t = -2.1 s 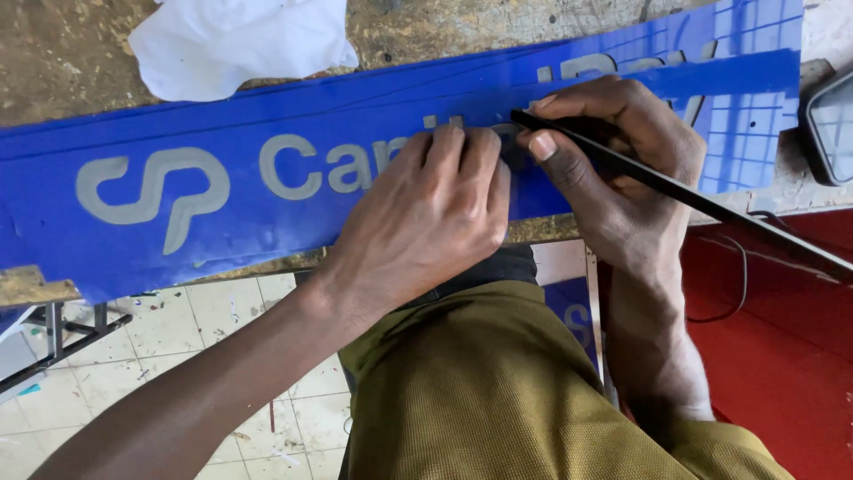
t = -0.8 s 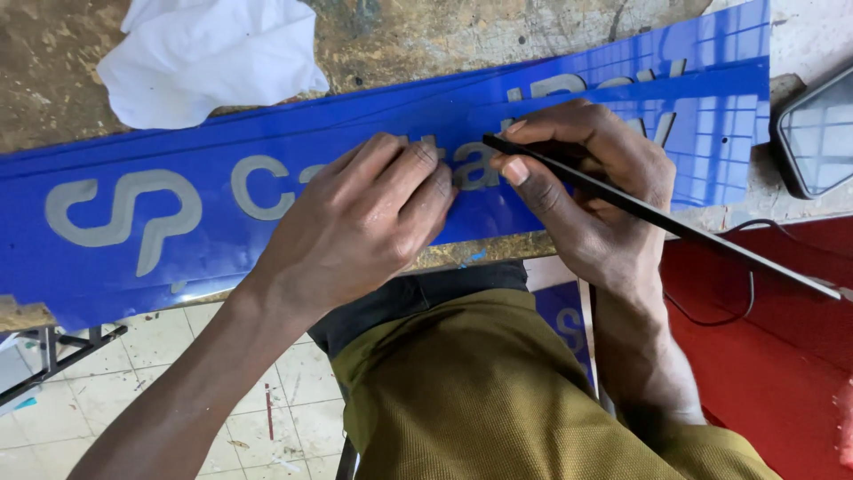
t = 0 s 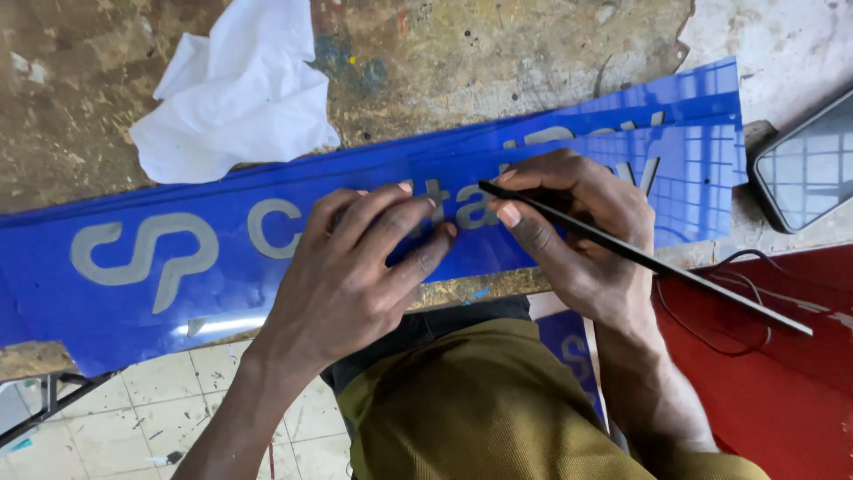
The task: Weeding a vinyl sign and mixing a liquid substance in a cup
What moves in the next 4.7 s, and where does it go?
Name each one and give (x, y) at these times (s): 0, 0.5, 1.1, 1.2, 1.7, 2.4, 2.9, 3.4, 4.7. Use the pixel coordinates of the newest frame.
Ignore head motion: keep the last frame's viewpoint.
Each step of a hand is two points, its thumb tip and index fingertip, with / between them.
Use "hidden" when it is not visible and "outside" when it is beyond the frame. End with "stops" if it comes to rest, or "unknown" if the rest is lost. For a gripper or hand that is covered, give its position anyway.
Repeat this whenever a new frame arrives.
blue CapitalPay sign: (367, 220) (370, 220) (370, 231) (369, 228) (369, 216) (372, 217) (370, 216) (368, 217) (383, 229)
long black metal blade: (645, 259) (637, 264) (625, 263) (627, 262) (625, 263) (629, 261) (632, 263) (633, 261) (676, 296)
left hand: (419, 249)/(447, 233) (436, 251)/(439, 223) (440, 223)/(433, 210) (446, 226)/(433, 223) (429, 222)/(438, 216) (432, 211)/(441, 209) (433, 211)/(442, 202) (432, 242)/(435, 223) (489, 281)/(478, 235)
right hand: (504, 208)/(506, 184) (501, 207)/(501, 186) (497, 209)/(494, 188) (498, 207)/(494, 188) (495, 202)/(495, 184) (495, 199)/(498, 180) (496, 200)/(502, 181) (497, 202)/(503, 183) (527, 228)/(534, 225)

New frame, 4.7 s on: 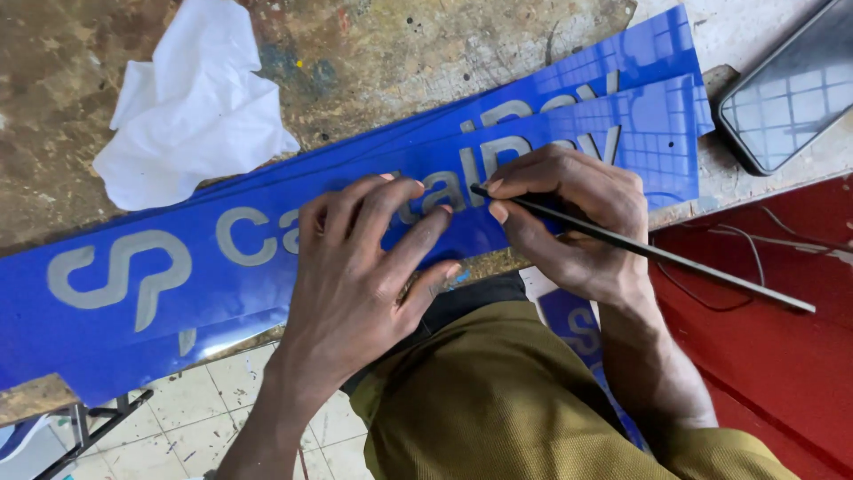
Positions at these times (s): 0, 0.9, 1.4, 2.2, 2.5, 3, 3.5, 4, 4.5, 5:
long black metal blade: (642, 249) (685, 208) (688, 206) (690, 207) (690, 206) (734, 233) (706, 224) (755, 187) (784, 218) (707, 318)
left hand: (462, 261)/(445, 216) (430, 214)/(435, 225) (435, 210)/(458, 215) (423, 213)/(444, 214) (417, 212)/(435, 214) (443, 273)/(447, 211) (441, 260)/(456, 199) (525, 298)/(571, 263) (490, 268)/(472, 162) (489, 259)/(466, 152)
right hand: (490, 202)/(495, 198) (535, 173)/(555, 136) (539, 172)/(557, 129) (539, 174)/(555, 128) (540, 175)/(557, 129) (584, 167)/(599, 143) (575, 156)/(586, 144) (676, 127)/(646, 92) (649, 150)/(643, 123) (675, 247)/(642, 173)

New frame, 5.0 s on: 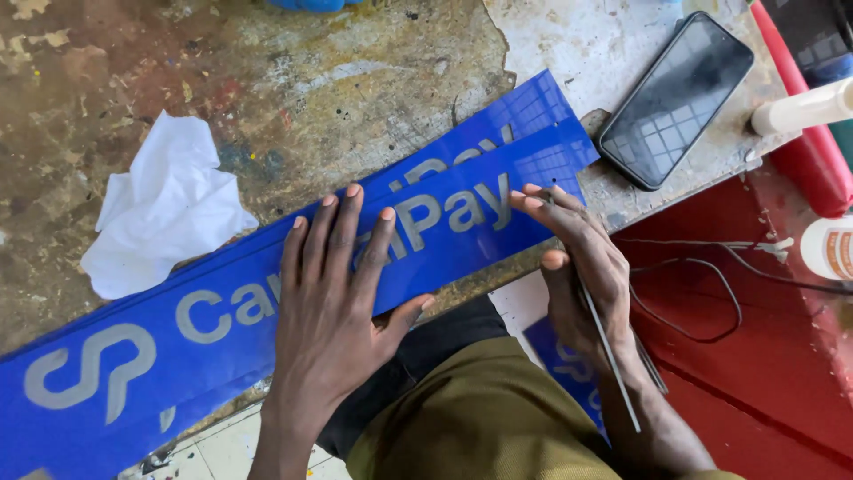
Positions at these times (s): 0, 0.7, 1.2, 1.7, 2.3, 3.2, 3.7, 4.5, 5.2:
blue CapitalPay sign: (293, 287) (284, 296) (312, 270) (279, 287) (280, 284) (270, 291) (300, 269) (343, 231) (351, 213)
long black metal blade: (594, 317) (508, 354) (489, 303) (563, 263) (563, 260) (559, 263) (509, 288) (414, 304) (423, 292)
left hand: (430, 296)/(389, 208) (423, 272)/(383, 218) (454, 279)/(416, 193) (443, 198)/(455, 199) (457, 170)/(461, 187) (501, 287)/(479, 191) (333, 322)/(243, 261) (204, 374)/(112, 337) (178, 333)/(119, 310)
right hand: (552, 262)/(527, 206) (449, 310)/(428, 271) (452, 256)/(417, 230) (532, 204)/(517, 176) (538, 200)/(518, 177) (525, 200)/(510, 183) (462, 226)/(452, 202) (345, 273)/(312, 249) (384, 254)/(329, 220)

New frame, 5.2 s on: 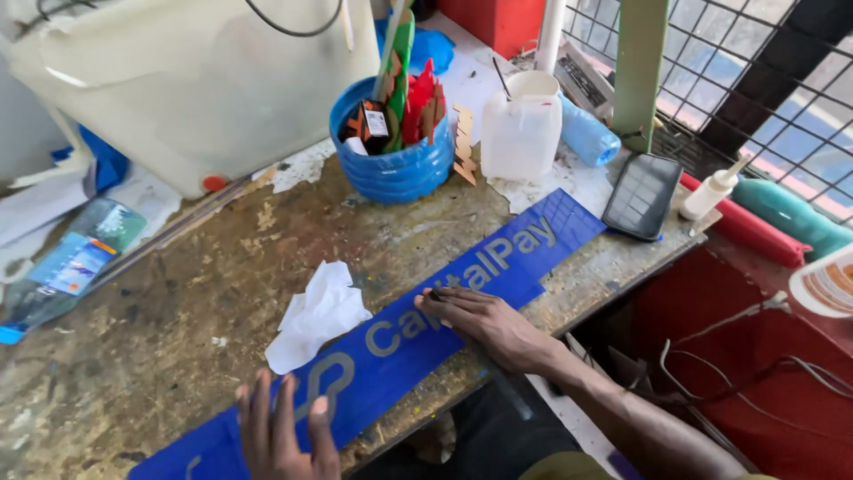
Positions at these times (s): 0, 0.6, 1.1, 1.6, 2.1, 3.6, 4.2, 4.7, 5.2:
blue CapitalPay sign: (429, 313) (406, 330) (433, 310) (436, 314) (436, 314) (436, 314) (436, 314) (435, 313) (456, 303)
long black metal blade: (486, 360) (402, 258) (388, 240) stops
small white glue bottle: (708, 195) (708, 195) (708, 195) (638, 241) (476, 341) (464, 348) (458, 331) (472, 296) (416, 334)
left hand: (318, 400)/(286, 381) (405, 356)/(381, 327) (532, 337)/(512, 294) (501, 373)/(494, 344) (403, 385)/(397, 373) (406, 384)/(404, 375) (405, 384)/(402, 375) (301, 462)/(248, 443) (314, 462)/(288, 451)
right hand: (455, 324)/(420, 302) (475, 258)/(457, 202) (693, 235)/(741, 198) (638, 245)/(643, 192) (473, 356)/(460, 303) (466, 370)/(440, 315) (449, 355)/(448, 290) (474, 326)/(468, 291) (432, 352)/(428, 314)

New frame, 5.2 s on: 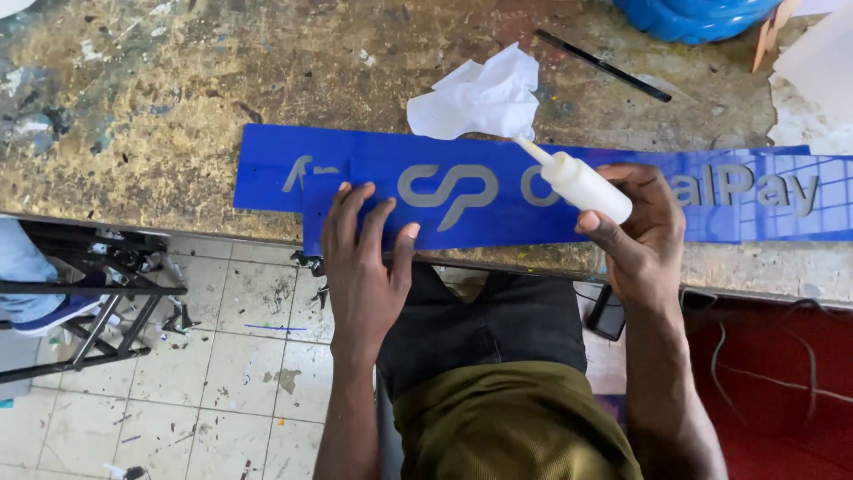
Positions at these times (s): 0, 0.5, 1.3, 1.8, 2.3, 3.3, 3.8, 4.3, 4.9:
blue CapitalPay sign: (621, 187) (619, 189) (597, 197) stops
small white glue bottle: (582, 185) (557, 167) (597, 210) (776, 105) (688, 130) (596, 160) (555, 173) (506, 224) (510, 168)
translucent white plastic jug: (821, 73) (821, 73) (821, 73) (821, 73) (733, 85) (720, 70) (711, 60) stops
red paper cup with white inside: outside outside outside outside outside outside outside (686, 185) (621, 122)
short dark stirring blade: outside outside outside outside outside outside (806, 99) (597, 219) (642, 131)
left hand: (415, 229)/(394, 204) (418, 221)/(394, 189) (661, 183)/(662, 171) outside (802, 110)/(792, 98) unknown
right hand: (589, 213)/(607, 175) (574, 179)/(565, 150) (651, 255)/(627, 218) outside (779, 125)/outside outside (806, 196)/outside (710, 241)/(707, 123) (648, 162)/(626, 153)

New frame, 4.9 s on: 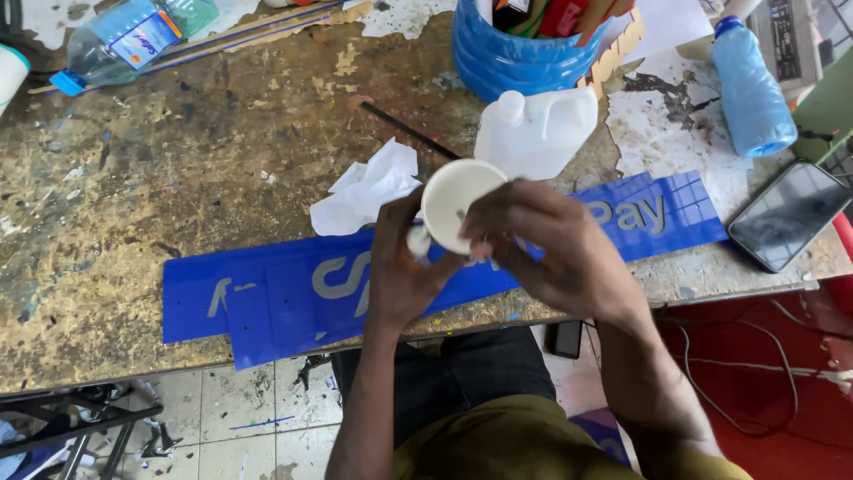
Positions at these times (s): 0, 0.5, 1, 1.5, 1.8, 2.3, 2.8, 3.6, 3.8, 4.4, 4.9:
small white glue bottle: (418, 240) (432, 186) (435, 182) (450, 195) (448, 193) (444, 189) stops
red paper cup with white inside: (467, 207) (470, 159) (478, 143) (516, 178) (508, 166) (520, 135) (496, 326) (410, 410) (411, 419) (426, 405) (427, 361)
short dark stirring blade: (467, 223) (475, 166) (494, 145) (547, 169) (533, 167) (541, 144) (556, 272) (400, 416) (418, 437) (444, 387) (461, 318)
left hand: (472, 249)/(429, 190) (503, 202)/(459, 133) (493, 203)/(449, 130) (522, 215)/(470, 131) (527, 202)/(472, 129) (527, 186)/(477, 108) (496, 325)/(429, 257) (428, 414)/(386, 351) (428, 417)/(395, 358) (444, 412)/(407, 354) (450, 380)/(398, 317)
right hand: (482, 242)/(466, 237) (474, 156)/(468, 155) (507, 138)/(499, 135) (562, 162)/(568, 148) (541, 157)/(542, 150) (548, 139)/(551, 131) (587, 272)/(591, 250) (431, 414)/(425, 414) (434, 424)/(431, 417) (462, 396)/(457, 397) (535, 294)/(550, 229)

